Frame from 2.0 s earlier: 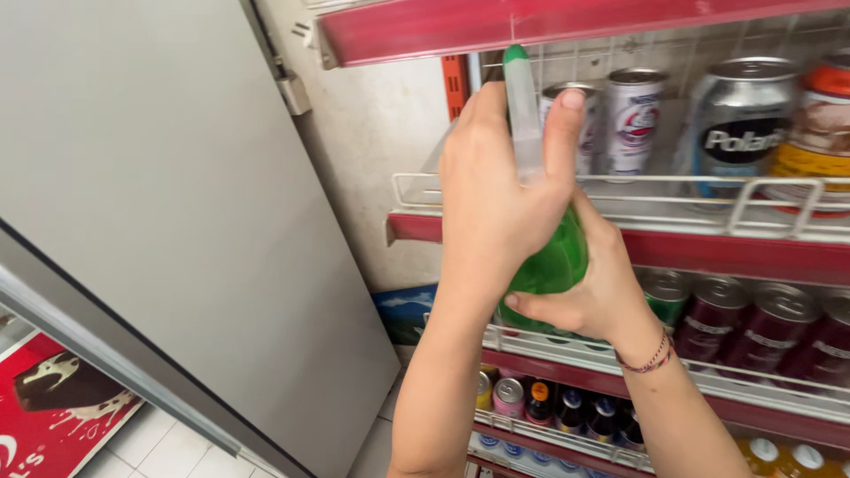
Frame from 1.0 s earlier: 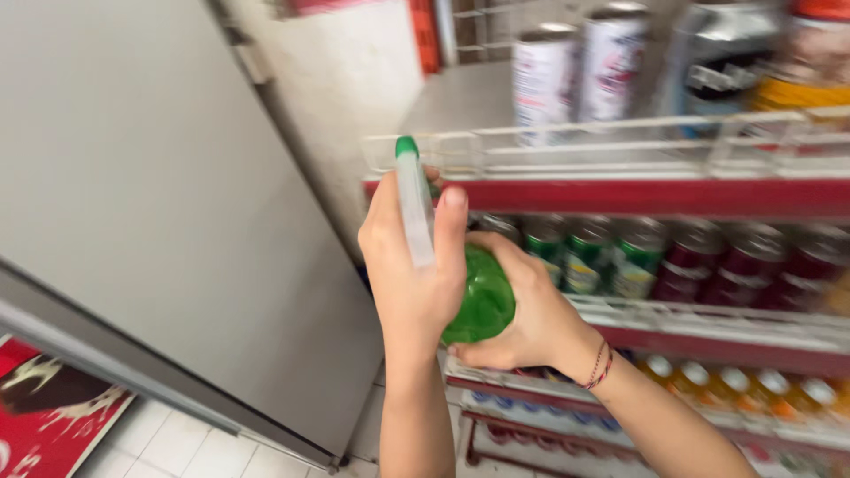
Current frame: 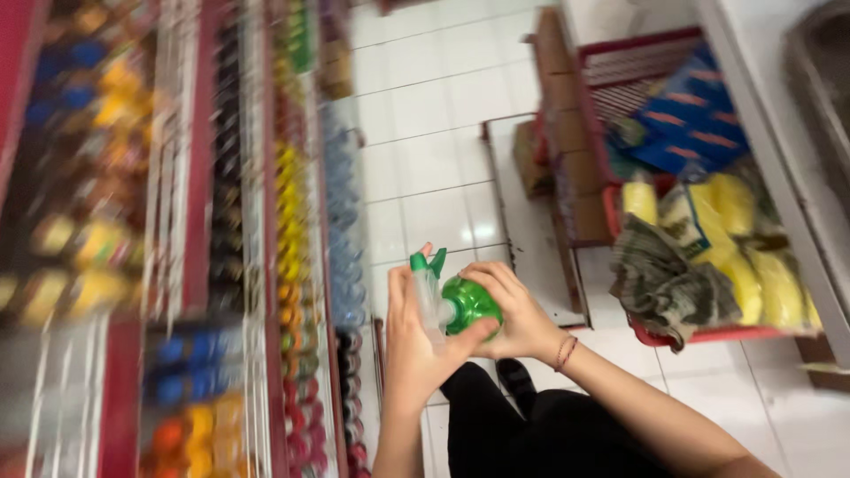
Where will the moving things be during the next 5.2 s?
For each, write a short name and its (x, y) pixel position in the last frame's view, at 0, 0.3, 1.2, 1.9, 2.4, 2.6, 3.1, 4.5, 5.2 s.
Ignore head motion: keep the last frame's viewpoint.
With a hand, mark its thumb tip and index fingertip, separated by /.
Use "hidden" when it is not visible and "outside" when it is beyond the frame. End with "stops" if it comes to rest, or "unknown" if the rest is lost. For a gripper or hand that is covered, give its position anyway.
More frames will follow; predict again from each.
green spray bottle: (460, 304) (503, 217) (626, 149) (627, 149) (627, 149) (627, 149) (627, 149) (627, 149) hidden
folded khaki cleaning cloth: hidden hidden hidden hidden hidden (631, 290) (645, 230) (448, 357) outside
crumpled checkered rag: (668, 285) (668, 285) (668, 285) (668, 285) (668, 278) (682, 283) (688, 314) (646, 353) hidden
left hand: (491, 326)/(429, 258) (476, 217)/(485, 196) (599, 160)/(603, 160) (582, 296)/(592, 291) (618, 287)/(612, 291) (625, 270)/(620, 273) (605, 204)/(620, 207) (477, 378)/(393, 319) outside
right hand: (465, 344)/(462, 275) (497, 256)/(517, 198) (611, 298)/(646, 294) (634, 325)/(683, 321) (641, 326)/(665, 316) (663, 345)/(685, 337) (617, 329)/(666, 345) (487, 362)/(454, 345) outside

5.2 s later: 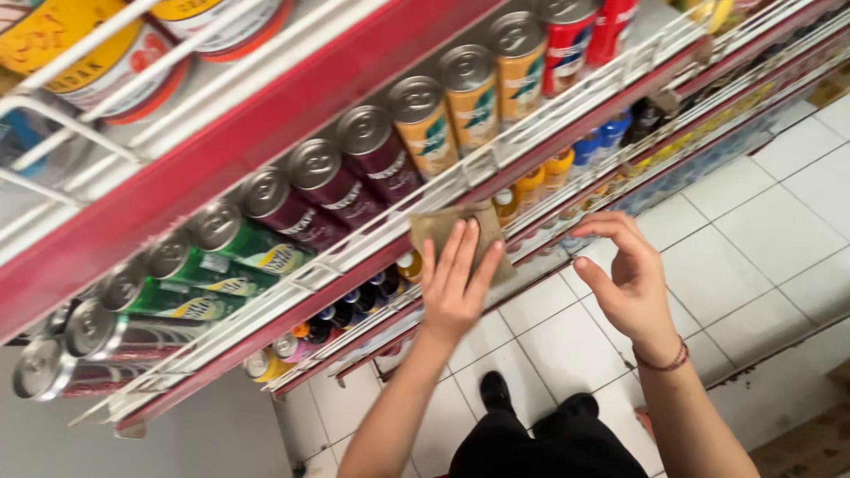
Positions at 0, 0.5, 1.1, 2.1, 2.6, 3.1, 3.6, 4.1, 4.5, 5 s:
folded khaki cleaning cloth: (458, 243) (471, 218) (603, 138) (658, 99) (455, 232) (280, 345) (234, 377) (205, 403) (268, 356) (241, 379)
left hand: (477, 263)/(491, 236) (483, 230)/(497, 200) (617, 140)/(634, 103) (663, 112)/(687, 67) (469, 237)/(470, 208) (303, 343)/(292, 324) (262, 373)/(238, 360) (232, 401)/(198, 384) (293, 370)/(269, 345) (276, 394)/(249, 361)
right hand: (573, 263)/(575, 233) (566, 235)/(563, 216) (689, 168)/(684, 153) (691, 159)/(684, 149) (538, 226)/(533, 218) (375, 330)/(366, 323) (319, 344)/(312, 340) (303, 356)/(274, 325) (329, 361)/(308, 339) (338, 356)/(308, 339)

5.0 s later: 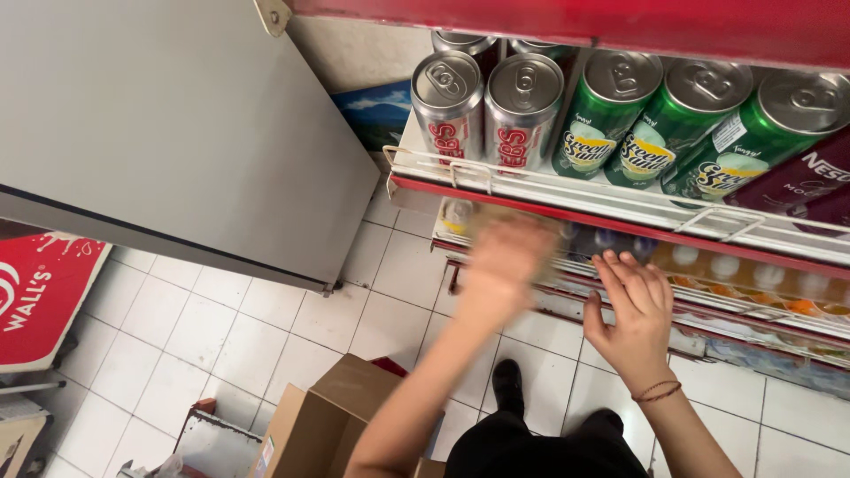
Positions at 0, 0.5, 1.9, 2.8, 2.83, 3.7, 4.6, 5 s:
folded khaki cleaning cloth: (515, 239) (461, 227) outside outside outside outside (580, 206) (403, 185)
left hand: (525, 276)/(548, 234) (472, 254)/(484, 212) outside outside outside outside (585, 226)/(612, 191) (413, 202)/(415, 160)
right hand: (598, 296)/(598, 260) (601, 294)/(601, 259) outside outside outside outside (713, 291)/(710, 280) (576, 268)/(572, 257)

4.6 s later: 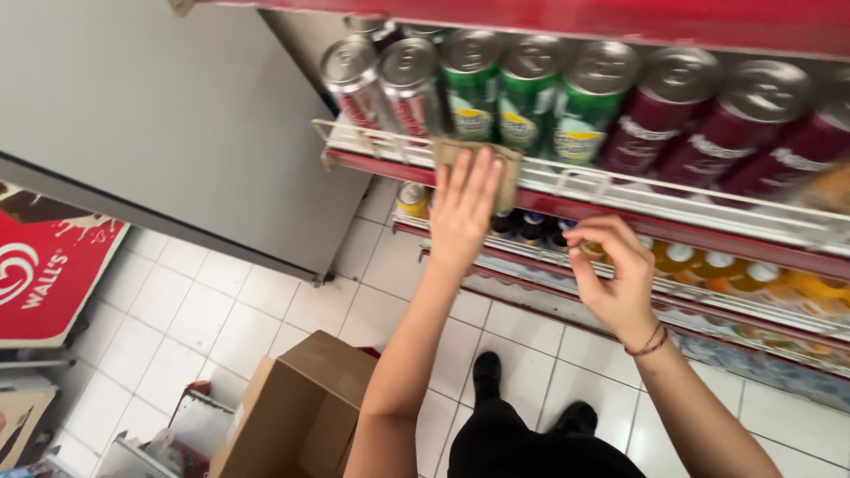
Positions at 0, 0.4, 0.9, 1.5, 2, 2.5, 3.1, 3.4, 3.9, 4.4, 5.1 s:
folded khaki cleaning cloth: (475, 175) (328, 155) (541, 12) (303, 15) (275, 30) (678, 55) outside hidden outside outside (527, 14)
left hand: (484, 195)/(498, 160) (342, 173)/(334, 132) (546, 92)/(601, 20) (361, 40)/outside (317, 48)/outside (697, 95)/(777, 27) unknown
right hand: (575, 247)/(570, 235) (459, 224)/(452, 213) (582, 166)/(610, 125) (526, 96)/outside (514, 93)/outside (752, 211)/(795, 106) outside outside outside outside outside

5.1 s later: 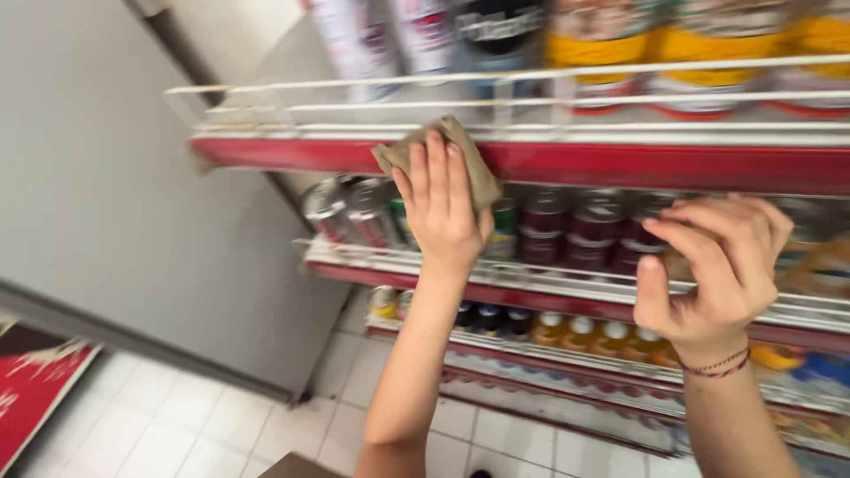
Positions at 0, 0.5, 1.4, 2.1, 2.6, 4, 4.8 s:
folded khaki cleaning cloth: (438, 166) (235, 149) (339, 195) (345, 198) (651, 212) outside outside
left hand: (475, 190)/(452, 146) (279, 166)/(210, 125) (370, 224)/(372, 179) (383, 230)/(367, 179) (703, 229)/(710, 181) outside outside
right hand: (643, 248)/(654, 224) (476, 184)/(455, 142) (486, 235)/(463, 206) (489, 239)/(463, 202) unknown

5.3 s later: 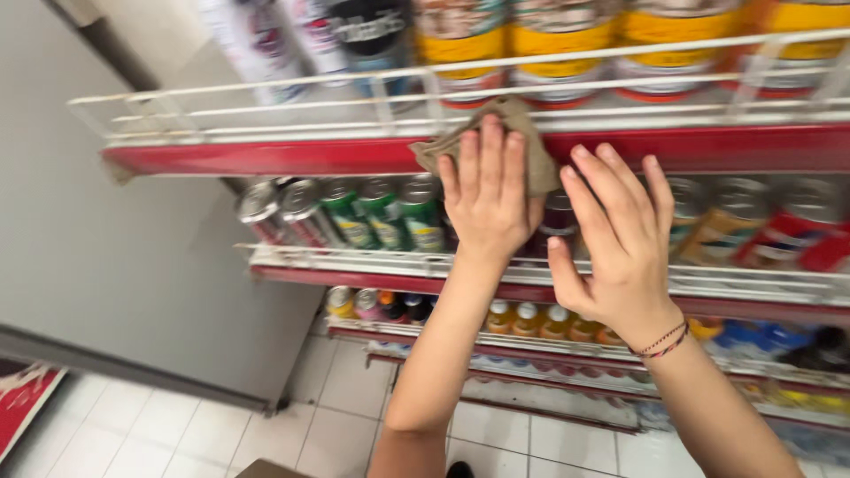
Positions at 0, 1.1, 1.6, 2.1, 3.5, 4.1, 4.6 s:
folded khaki cleaning cloth: (489, 149) outside outside outside outside outside outside
left hand: (533, 171)/(517, 129) outside outside outside outside outside unknown
right hand: (559, 236)/(568, 175) (339, 44)/outside outside outside outside unknown

